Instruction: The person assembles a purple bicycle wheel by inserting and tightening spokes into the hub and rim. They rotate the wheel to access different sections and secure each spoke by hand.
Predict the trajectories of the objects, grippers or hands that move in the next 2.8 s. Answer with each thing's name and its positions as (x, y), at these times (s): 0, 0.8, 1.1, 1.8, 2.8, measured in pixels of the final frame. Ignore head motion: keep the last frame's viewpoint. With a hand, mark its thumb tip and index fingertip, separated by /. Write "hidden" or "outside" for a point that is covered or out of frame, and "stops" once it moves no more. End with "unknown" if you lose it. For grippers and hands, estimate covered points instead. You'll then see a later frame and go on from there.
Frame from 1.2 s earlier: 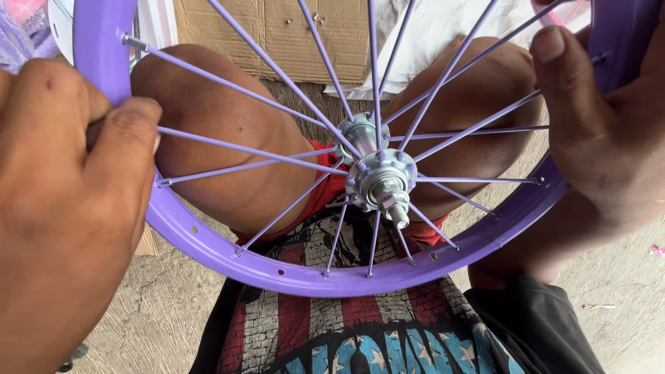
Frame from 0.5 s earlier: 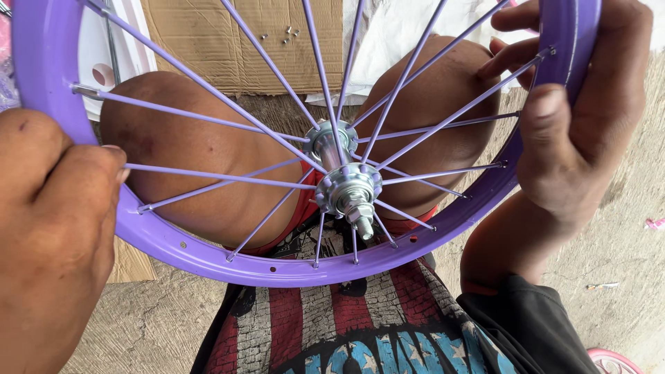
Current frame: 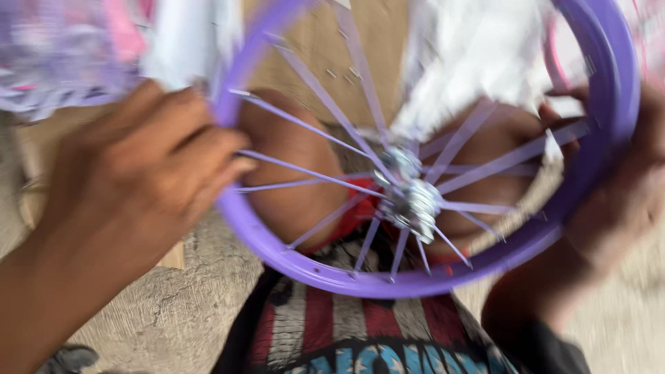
purple spoked bicycle wheel: (407, 185) (397, 110) outside (357, 33) (365, 55)
left hand: (228, 170)/(222, 145) (185, 55)/(191, 42) outside outside (371, 46)/(370, 37)
right hand: (656, 182)/(607, 97) outside outside outside (420, 11)/outside

